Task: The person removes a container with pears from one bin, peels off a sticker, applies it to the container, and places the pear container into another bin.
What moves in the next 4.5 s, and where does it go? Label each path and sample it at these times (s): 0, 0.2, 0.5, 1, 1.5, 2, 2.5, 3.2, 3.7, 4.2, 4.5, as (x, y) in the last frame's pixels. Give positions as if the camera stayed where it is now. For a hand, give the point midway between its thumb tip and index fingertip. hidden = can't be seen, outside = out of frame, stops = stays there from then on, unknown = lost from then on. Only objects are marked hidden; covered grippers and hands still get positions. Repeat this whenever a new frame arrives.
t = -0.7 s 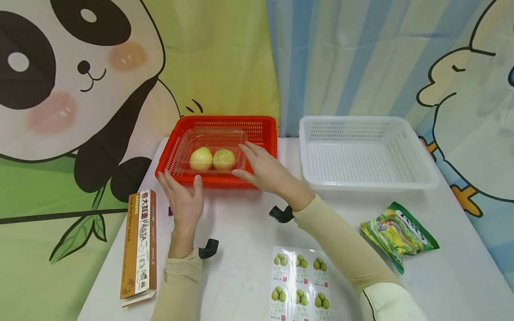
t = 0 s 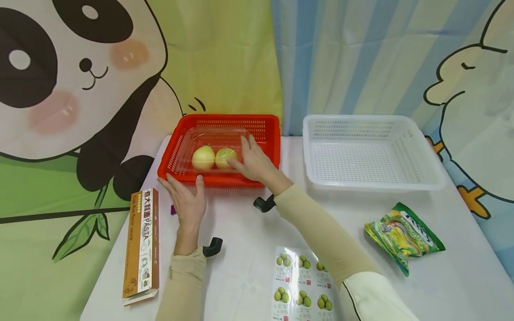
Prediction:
clear plastic container with two pears: (214, 150) (214, 150) (214, 150) (214, 150) (214, 149) (219, 144) (222, 140) (236, 152) (250, 178) (271, 207) (281, 220)
right hand: (232, 149) (233, 147) (237, 149) (236, 156) (237, 154) (243, 151) (250, 146) (272, 156) (293, 180) (315, 211) (326, 223)

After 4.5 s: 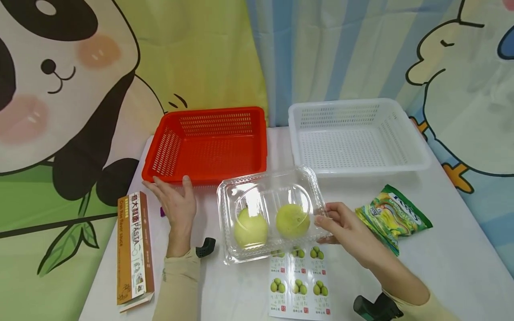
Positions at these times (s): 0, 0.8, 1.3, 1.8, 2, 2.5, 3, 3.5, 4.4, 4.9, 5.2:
clear plastic container with two pears: (271, 214) (286, 216) (286, 212) stops
sheet of pear stickers: (300, 279) (300, 279) (300, 279) (300, 279) (300, 279) (300, 279) (300, 279) (300, 279) (292, 287) stops
left hand: (167, 177) (168, 179) (167, 178) (167, 179) (169, 183) (195, 210) (232, 246) (257, 256) (268, 258) (277, 253) (277, 253)
right hand: (316, 214) (325, 221) (325, 218) (323, 217) (323, 217) (331, 214) (339, 217) (338, 222) (333, 232) (327, 242) (317, 255)

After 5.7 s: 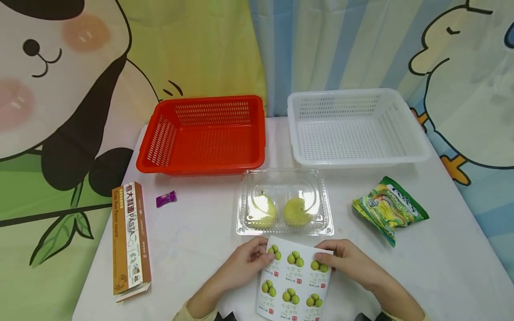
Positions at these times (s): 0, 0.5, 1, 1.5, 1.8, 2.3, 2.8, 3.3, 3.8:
pear label sticker: (274, 258) (275, 264) (286, 267) (288, 265) (289, 266) (286, 268) (282, 268) (280, 268) (282, 263)
left hand: (272, 252) (270, 267) (282, 266) (283, 264) (283, 262) (279, 261) (275, 259) (271, 254) (270, 264)
right hand: (312, 259) (310, 250) (287, 249) (287, 250) (290, 252) (288, 255) (285, 260) (283, 265) (289, 258)

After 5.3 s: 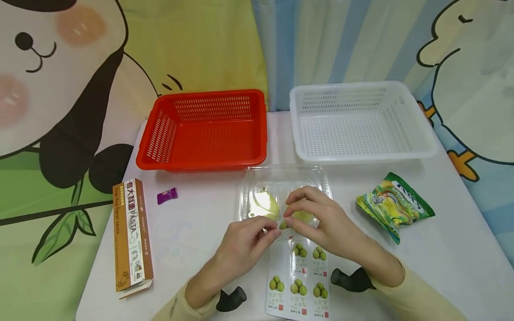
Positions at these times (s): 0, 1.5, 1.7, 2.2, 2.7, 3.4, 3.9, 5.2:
pear label sticker: (283, 226) (284, 190) stops
left hand: (278, 234) (275, 192) (273, 193) (274, 195) (275, 197) (274, 191) (271, 182) (241, 194)
right hand: (285, 221) (293, 195) (292, 195) (291, 196) (291, 197) (291, 188) (290, 183) (441, 126)

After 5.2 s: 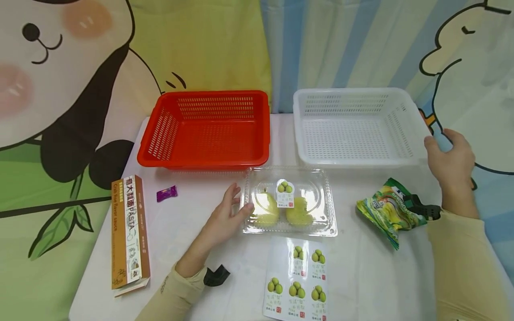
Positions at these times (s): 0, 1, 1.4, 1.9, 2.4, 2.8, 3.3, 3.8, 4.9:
clear plastic container with two pears: (288, 202) (288, 202) (289, 205) (306, 220) (331, 197) (352, 167) (357, 129) (362, 122) (359, 133)
pear label sticker: (285, 193) (284, 193) (286, 197) (303, 212) (329, 187) (347, 155) (353, 119) (359, 106) (356, 119)
left hand: (243, 194) (249, 197) (249, 201) (260, 209) (281, 184) (299, 158) (310, 128) (320, 115) (326, 125)
right hand: (443, 133) (424, 140) stops

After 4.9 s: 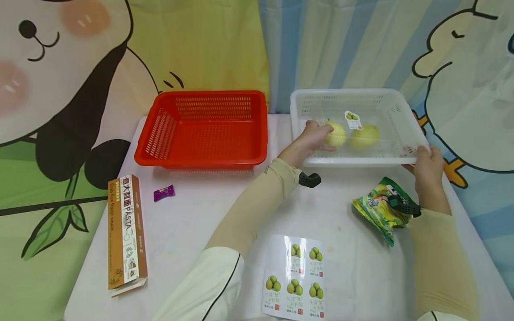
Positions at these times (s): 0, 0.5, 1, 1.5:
left hand: (323, 124) (326, 129) (319, 127) (336, 95)

